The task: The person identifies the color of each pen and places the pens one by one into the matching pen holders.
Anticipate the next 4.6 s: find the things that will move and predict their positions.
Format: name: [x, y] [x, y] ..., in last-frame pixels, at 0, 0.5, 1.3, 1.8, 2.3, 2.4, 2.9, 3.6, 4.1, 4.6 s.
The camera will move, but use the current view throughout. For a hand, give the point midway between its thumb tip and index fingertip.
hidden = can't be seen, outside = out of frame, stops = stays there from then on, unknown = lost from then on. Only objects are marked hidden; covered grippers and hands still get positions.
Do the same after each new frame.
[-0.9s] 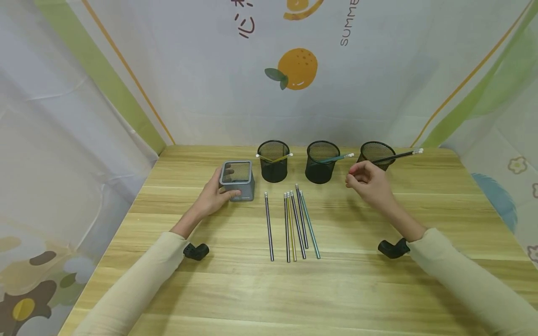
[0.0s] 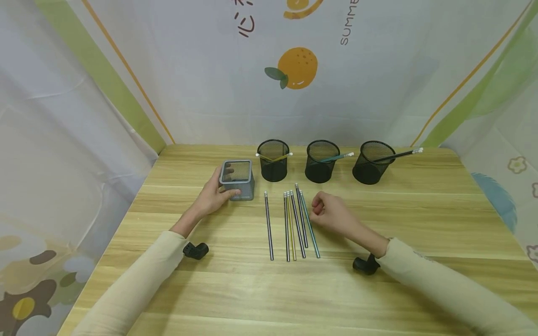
teal pencil: [309, 223] [310, 224] [323, 221] [334, 216] [339, 207] [340, 204] [345, 194] [351, 179] [365, 159] [388, 138]
right hand: [309, 212] [304, 216] [315, 214] [326, 209] [333, 202] [335, 200] [341, 190] [348, 176] [363, 159] [383, 139]

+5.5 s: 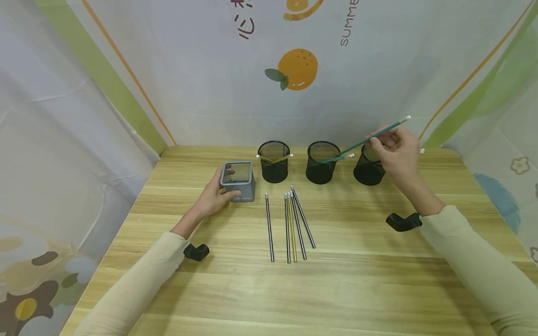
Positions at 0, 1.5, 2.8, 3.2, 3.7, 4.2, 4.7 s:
teal pencil: [371, 138] [340, 154] stops
right hand: [369, 136] [374, 139] [344, 172] [332, 184] [319, 196] [306, 205] [300, 212]

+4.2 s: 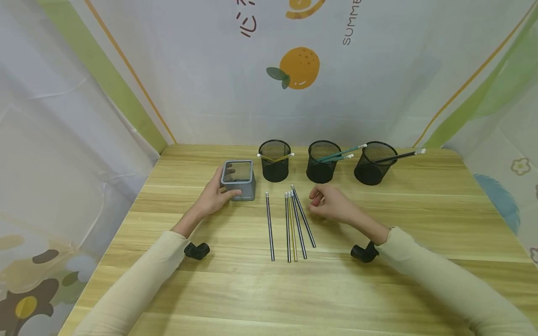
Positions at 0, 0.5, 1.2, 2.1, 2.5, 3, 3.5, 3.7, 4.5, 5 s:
dark blue striped pencil: [303, 216] [304, 216] [307, 216] [311, 214] [310, 211] [308, 209] [299, 206] [295, 204] [279, 200] [269, 198]
right hand: [307, 204] [300, 211] [303, 215] [307, 214] [307, 212] [305, 211] [296, 209] [292, 208] [276, 205] [265, 202]

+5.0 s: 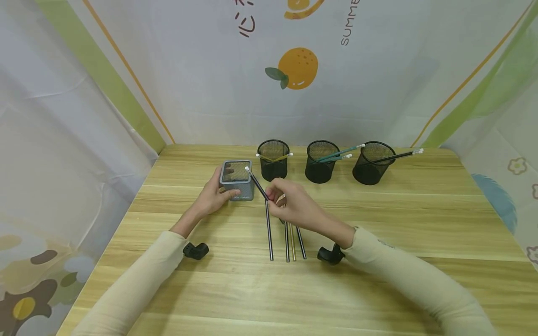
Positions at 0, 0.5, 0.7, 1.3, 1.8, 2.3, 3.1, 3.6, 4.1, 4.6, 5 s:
dark blue striped pencil: [267, 198] [256, 186] [251, 176] [244, 168] [243, 173] [244, 186] stops
right hand: [264, 202] [252, 188] [248, 178] [241, 169] [241, 174] [242, 172] [270, 181] [282, 188] [286, 199] [287, 207] [289, 209]

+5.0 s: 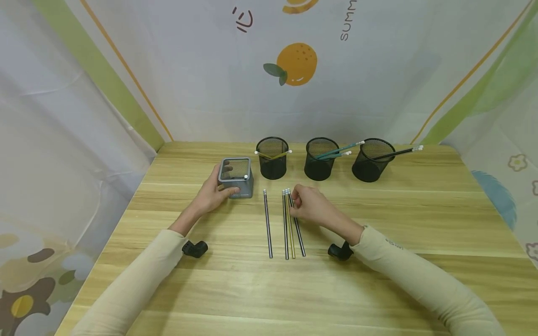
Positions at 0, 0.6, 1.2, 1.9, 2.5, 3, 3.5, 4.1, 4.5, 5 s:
dark blue striped pencil: [297, 222] [300, 222] [306, 220] [299, 213] [287, 207] [282, 201] [277, 193] [269, 187] [263, 174] [256, 160]
right hand: [288, 207] [292, 211] [299, 211] [289, 206] [279, 203] [275, 198] [271, 190] [265, 186] [261, 175] [254, 161]

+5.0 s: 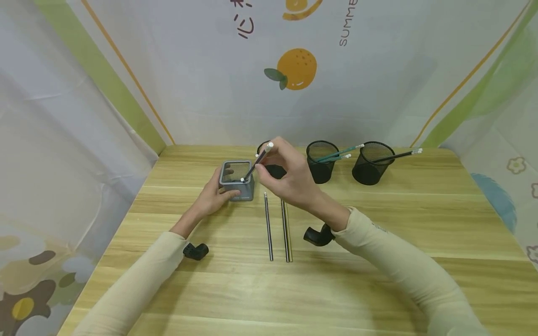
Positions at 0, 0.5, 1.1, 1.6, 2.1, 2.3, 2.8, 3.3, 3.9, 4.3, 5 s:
dark blue striped pencil: [257, 162] [252, 163] [248, 177] [241, 179] stops
right hand: [254, 163] [249, 162] [248, 173] [252, 174] [265, 181] [270, 184] [282, 189] [293, 196] [294, 204] [289, 207] [287, 211]

